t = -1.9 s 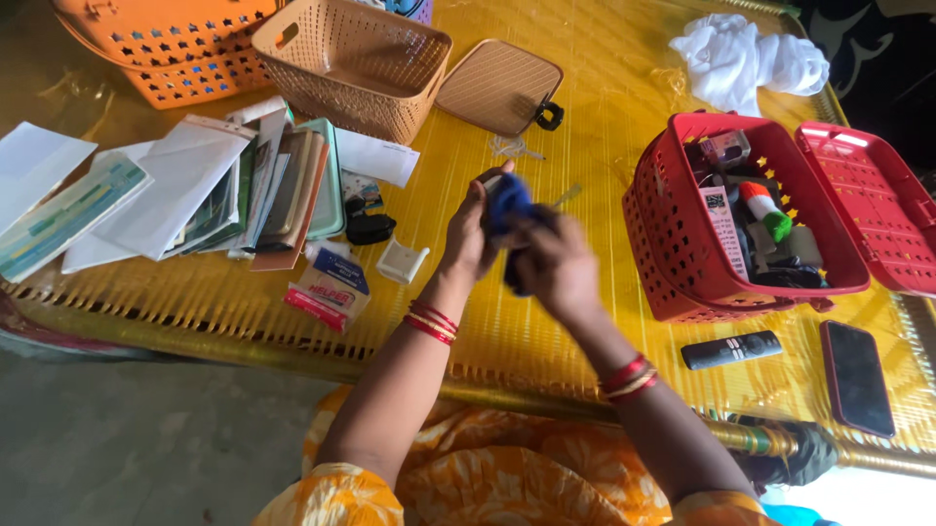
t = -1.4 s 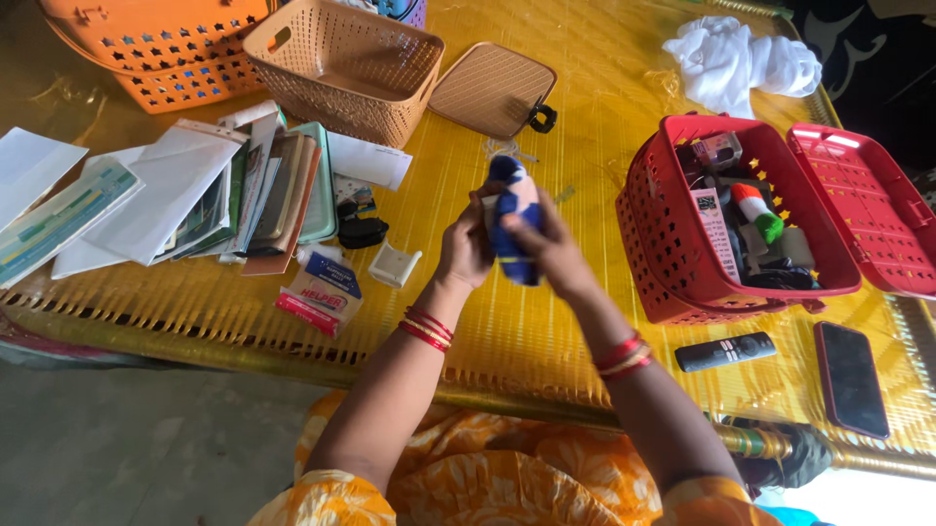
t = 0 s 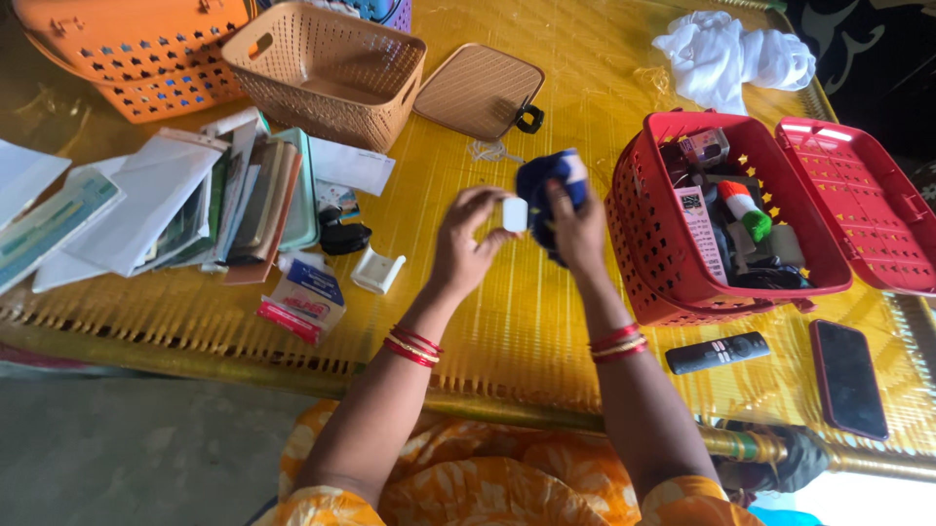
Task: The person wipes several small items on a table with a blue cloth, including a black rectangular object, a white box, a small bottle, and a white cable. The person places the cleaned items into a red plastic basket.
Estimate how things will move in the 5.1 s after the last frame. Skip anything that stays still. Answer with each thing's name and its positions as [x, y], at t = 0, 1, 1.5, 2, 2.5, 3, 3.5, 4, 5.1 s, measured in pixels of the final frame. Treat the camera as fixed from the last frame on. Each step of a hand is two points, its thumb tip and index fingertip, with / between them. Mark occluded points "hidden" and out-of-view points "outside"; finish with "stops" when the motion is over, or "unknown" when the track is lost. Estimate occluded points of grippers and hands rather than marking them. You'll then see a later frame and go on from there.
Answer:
blue star-patterned cloth: [551, 194] [513, 222] [516, 230] [531, 239] [524, 296] stops
white charger block: [513, 215] [492, 195] [490, 199] [444, 175] [509, 206] [671, 178] [778, 187] [747, 188] [741, 193]
left hand: [516, 229]/[509, 198] [496, 211]/[490, 172] [493, 215]/[496, 181] [432, 187]/[438, 153] [497, 212]/[514, 186] [501, 210]/[514, 191] [505, 210]/[513, 198] [503, 209]/[510, 198] [450, 190]/[455, 181]
right hand: [547, 184]/[547, 179] [539, 196]/[515, 194] [520, 208]/[514, 200] [528, 243]/[537, 219] [532, 212]/[523, 192] [679, 184]/[695, 152] [773, 185]/[792, 166] [756, 177]/[760, 170] [494, 160]/[497, 138]

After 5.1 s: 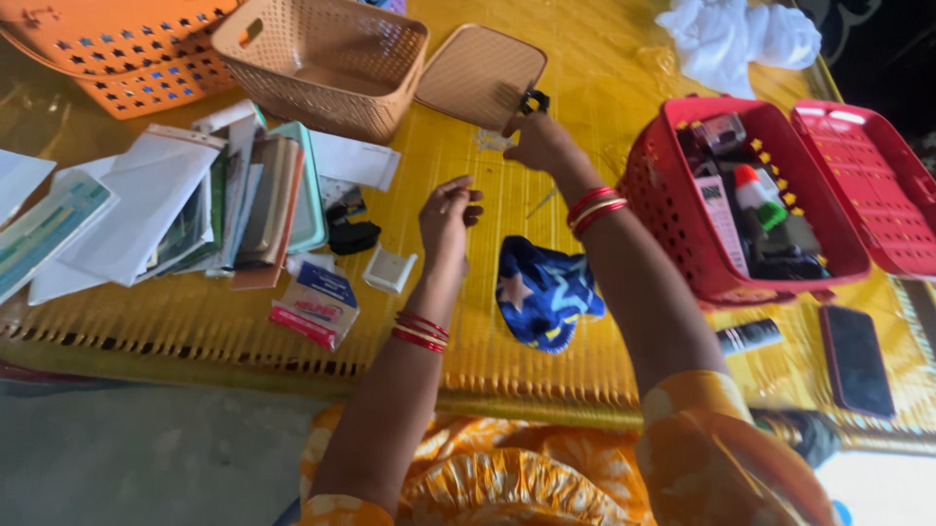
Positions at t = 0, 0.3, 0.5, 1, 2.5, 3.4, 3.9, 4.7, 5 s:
white cable: [493, 140] [484, 143] [498, 146] [554, 207] [534, 229] [536, 229] [531, 234] [517, 227] [524, 233]
left hand: [464, 191]/[469, 182] [468, 186]/[470, 178] [466, 189]/[468, 178] [543, 243]/[541, 209] [520, 224]/[519, 215] [551, 245]/[531, 218] [516, 219]/[511, 200] [510, 217]/[513, 210] [510, 217]/[518, 211]
right hand: [505, 157]/[506, 133] [494, 163]/[491, 143] [502, 148]/[507, 135] [579, 202]/[564, 199] [586, 210]/[573, 217] [555, 228]/[557, 215] [554, 232]/[558, 224] [569, 223]/[558, 216] [537, 240]/[532, 231]

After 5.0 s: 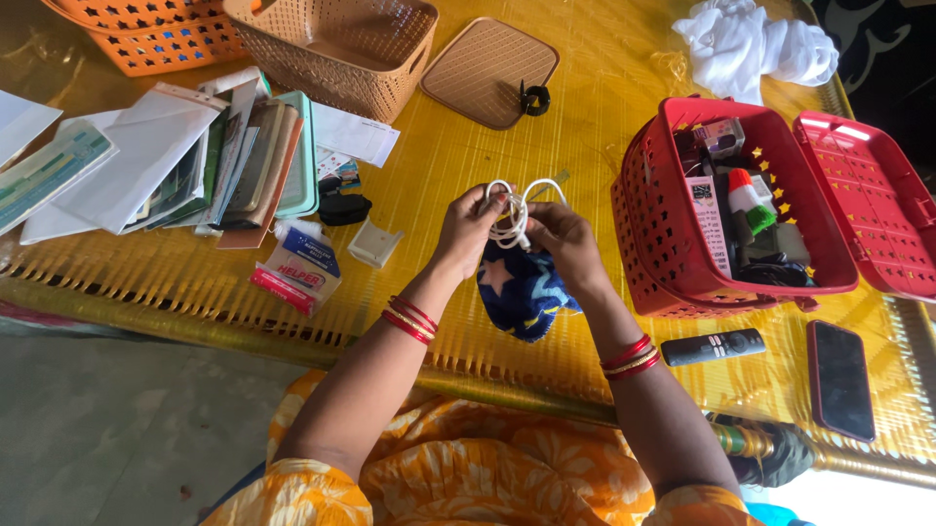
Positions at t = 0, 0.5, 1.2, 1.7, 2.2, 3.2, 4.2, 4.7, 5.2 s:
white cable: [515, 215] [516, 214] [536, 203] [528, 203] [539, 192] [522, 202] [530, 193] [528, 184] [536, 204]
left hand: [502, 198]/[511, 193] [498, 188]/[505, 192] [498, 184]/[497, 178] [516, 204]/[518, 193] [501, 194]/[513, 203] [454, 160]/[451, 177] [524, 218]/[517, 202] [498, 187]/[511, 180] [514, 202]/[520, 206]
right hand: [526, 222]/[523, 213] [543, 217]/[531, 219] [560, 203]/[546, 205] [543, 224]/[527, 199] [549, 207]/[541, 190] [616, 180]/[606, 183] [600, 190]/[555, 200] [565, 203]/[545, 191] [536, 223]/[538, 219]

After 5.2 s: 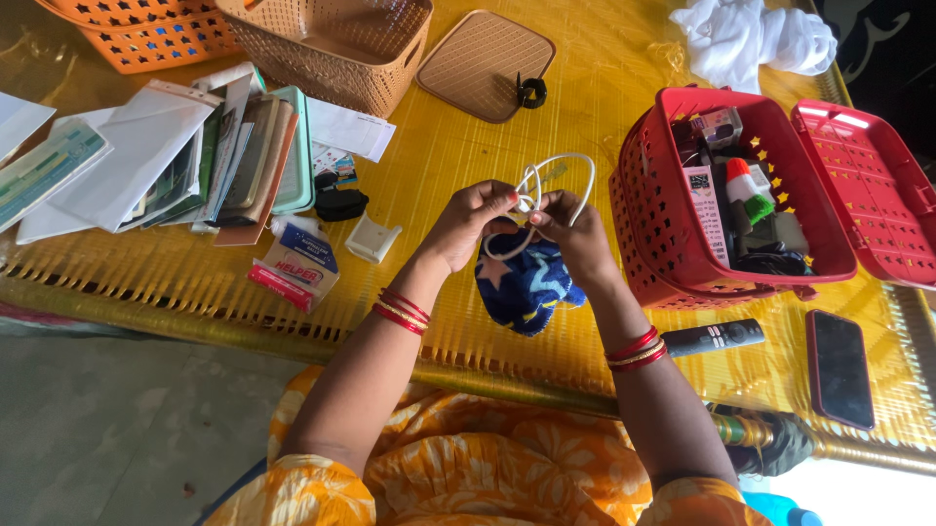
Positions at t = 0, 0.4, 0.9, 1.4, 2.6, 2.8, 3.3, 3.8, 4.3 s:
blue star-patterned cloth: [526, 282] [526, 282] [526, 282] [526, 282] [526, 282] [526, 282] [509, 274] [536, 252] [569, 215]
white cable: [532, 197] [529, 193] [502, 181] [518, 210] [467, 209] [483, 221] [414, 190] [417, 183] [453, 204]
left hand: [510, 195]/[516, 200] [507, 198]/[505, 198] [466, 185]/[470, 169] [506, 217]/[508, 232] [436, 144]/[460, 153] [482, 168]/[497, 191] [466, 158]/[477, 167] [470, 159]/[478, 165] [545, 232]/[551, 207]
right hand: [532, 216]/[534, 212] [549, 197]/[537, 206] [607, 178]/[593, 180] [636, 175]/[610, 167] [567, 183]/[564, 179] [550, 192]/[546, 201] [505, 257]/[514, 227] [557, 216]/[561, 210] [638, 167]/[584, 176]

